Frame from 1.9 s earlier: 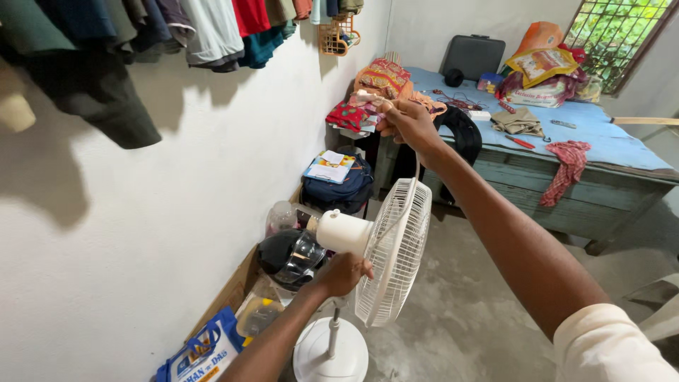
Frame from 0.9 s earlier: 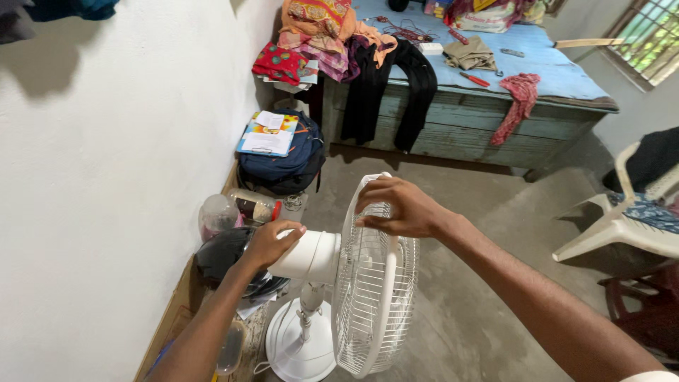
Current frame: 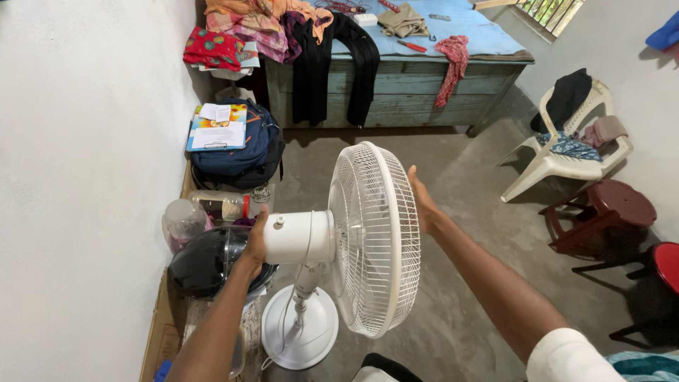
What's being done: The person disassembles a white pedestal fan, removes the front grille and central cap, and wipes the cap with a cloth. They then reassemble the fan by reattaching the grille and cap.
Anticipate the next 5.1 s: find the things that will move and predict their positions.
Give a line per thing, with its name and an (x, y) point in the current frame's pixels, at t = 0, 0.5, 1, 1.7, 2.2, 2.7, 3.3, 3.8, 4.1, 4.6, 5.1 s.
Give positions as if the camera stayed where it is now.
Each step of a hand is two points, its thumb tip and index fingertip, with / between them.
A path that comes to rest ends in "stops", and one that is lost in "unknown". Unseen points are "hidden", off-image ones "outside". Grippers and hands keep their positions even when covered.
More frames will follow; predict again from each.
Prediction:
white pedestal fan: (348, 244) (343, 245) (343, 237) (459, 131) (482, 81) (513, 51) (530, 45) (522, 54) stops
green-handled screwdriver: hidden hidden hidden hidden hidden (415, 41) (415, 41) (415, 41) (415, 41) (413, 59) (421, 29)
red checked cloth: (453, 62) (453, 62) (453, 62) (453, 62) (453, 62) (453, 62) (453, 62) (453, 62) (451, 41) (454, 51) (454, 51)
left hand: (267, 208)/(284, 217) (265, 214)/(283, 231) (269, 214)/(285, 225) (394, 96)/(396, 113) (440, 61)/(440, 73) (464, 59)/(461, 65) (477, 63)/(469, 58) (456, 61)/(453, 66) (403, 47)/(400, 43) (378, 69)/(374, 53) (378, 69)/(372, 60)
right hand: (412, 169)/(385, 183) (374, 216)/(352, 222) (367, 217)/(344, 226) (477, 134)/(448, 138) (506, 87)/(484, 93) (565, 56)/(552, 61) (538, 45)/(547, 42) (500, 29)/(500, 20) (454, 30)/(453, 30) (418, 61)/(417, 61) (421, 34)/(422, 31)

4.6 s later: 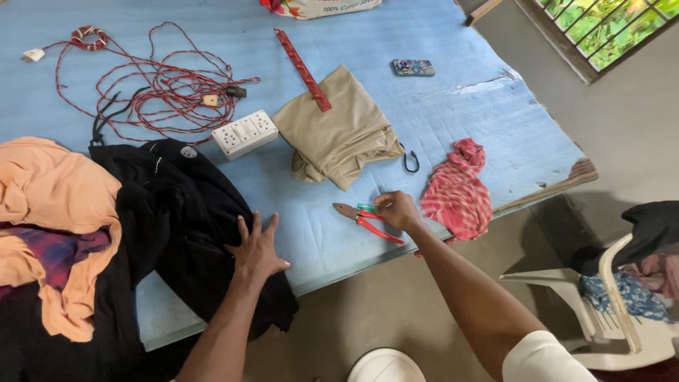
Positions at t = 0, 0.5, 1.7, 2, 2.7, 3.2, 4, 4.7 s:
white pedestal fan: outside outside outside outside outside outside (617, 360) (495, 218)
green-handled screwdriver: (368, 207) (386, 171) hidden hidden outside outside outside (597, 212)
left hand: (287, 266)/(275, 213) (288, 255)/(273, 218) outside outside outside outside outside/(658, 275) (517, 250)/(454, 194)
right hand: (379, 210)/(376, 203) (388, 179)/(388, 165) unknown

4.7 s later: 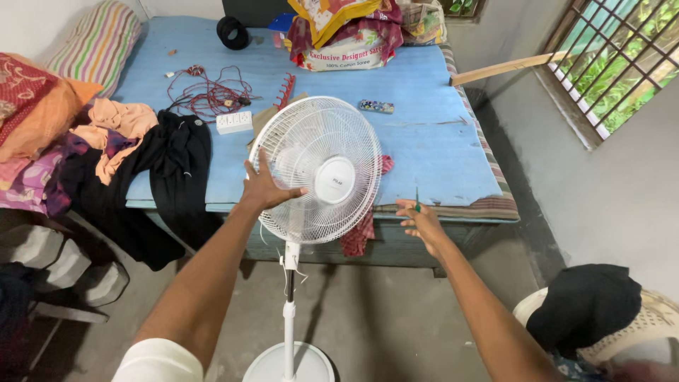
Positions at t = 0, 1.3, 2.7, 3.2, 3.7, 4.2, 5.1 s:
white pedestal fan: (314, 183) (292, 184) (197, 202) (216, 214) (226, 277) (319, 286) (389, 297)
green-handled screwdriver: (417, 205) (380, 183) (298, 165) (324, 185) (276, 286) (409, 336) (461, 349)
left hand: (302, 194)/(260, 147) (254, 196)/(206, 156) (118, 229)/(88, 196) (125, 250)/(111, 224) (201, 335)/(152, 281) (297, 351)/(266, 309) (352, 340)/(339, 306)
right hand: (407, 209)/(398, 205) (378, 167)/(371, 164) (287, 164)/(284, 158) (315, 184)/(315, 176) (258, 281)/(277, 244) (389, 331)/(400, 288) (457, 351)/(455, 349)

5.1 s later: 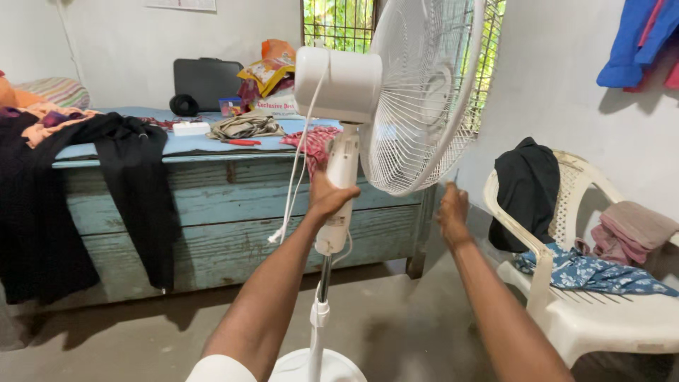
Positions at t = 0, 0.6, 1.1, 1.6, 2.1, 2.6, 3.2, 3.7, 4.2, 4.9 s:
white pedestal fan: (380, 111) (354, 85) (347, 82) (315, 81) (320, 85) (327, 83) (330, 82) stops
green-handled screwdriver: (454, 183) (374, 170) (376, 153) (364, 146) (356, 147) (355, 147) (356, 146) (357, 146) (355, 144) (351, 143)
left hand: (356, 189)/(334, 167) (342, 156)/(329, 148) (337, 141)/(329, 136) (312, 135)/(309, 133) (318, 138)/(313, 135) (325, 137)/(314, 133) (325, 138)/(313, 133) (325, 138)/(313, 134) (325, 138)/(314, 134) (333, 142)/(340, 134)
right hand: (452, 184)/(450, 194) (378, 173)/(378, 169) (375, 152)/(378, 148) (362, 144)/(364, 141) (351, 145)/(354, 144) stops

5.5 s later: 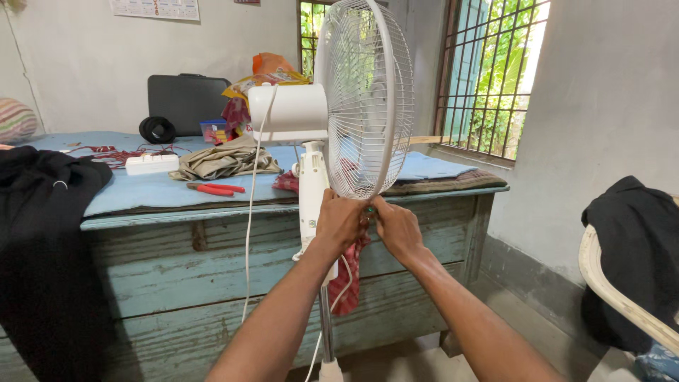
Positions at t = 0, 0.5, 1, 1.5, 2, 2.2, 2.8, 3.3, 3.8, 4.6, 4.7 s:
white pedestal fan: (335, 121) (331, 122) (337, 122) (331, 122) (330, 123) (329, 122) (329, 122) (328, 124) (328, 130) stops
right hand: (377, 215)/(375, 205) (378, 212)/(389, 208) (377, 211)/(385, 211) (372, 215)/(382, 207) (378, 214)/(375, 207) (369, 214)/(380, 209) (370, 215)/(378, 205) (374, 216)/(369, 203) (381, 217)/(376, 204) stops

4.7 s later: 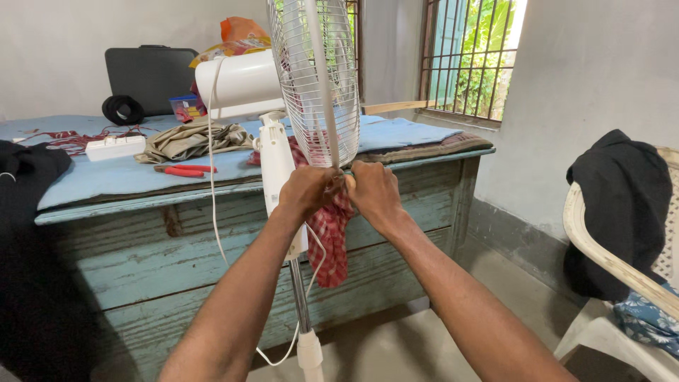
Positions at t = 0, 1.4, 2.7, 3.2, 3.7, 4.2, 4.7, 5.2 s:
white pedestal fan: (292, 98) (289, 97) (288, 95) (285, 94) (299, 98) (300, 94) (310, 98) (319, 109)
green-handled screwdriver: (347, 175) (345, 182) (340, 181) (338, 179) (340, 186) (342, 193) (439, 174) (553, 127)
left hand: (339, 184)/(338, 176) (341, 190)/(341, 176) (338, 187)/(338, 175) (335, 189)/(335, 177) (306, 184)/(265, 160) (306, 193)/(264, 166) (310, 222)/(263, 186) (302, 263)/(257, 229)
right hand: (344, 177)/(356, 177) (352, 186)/(348, 177) (348, 185)/(345, 178) (346, 188)/(340, 173) (359, 194)/(339, 181) (364, 203)/(351, 194) (462, 135)/(454, 132) (494, 113)/(493, 87)

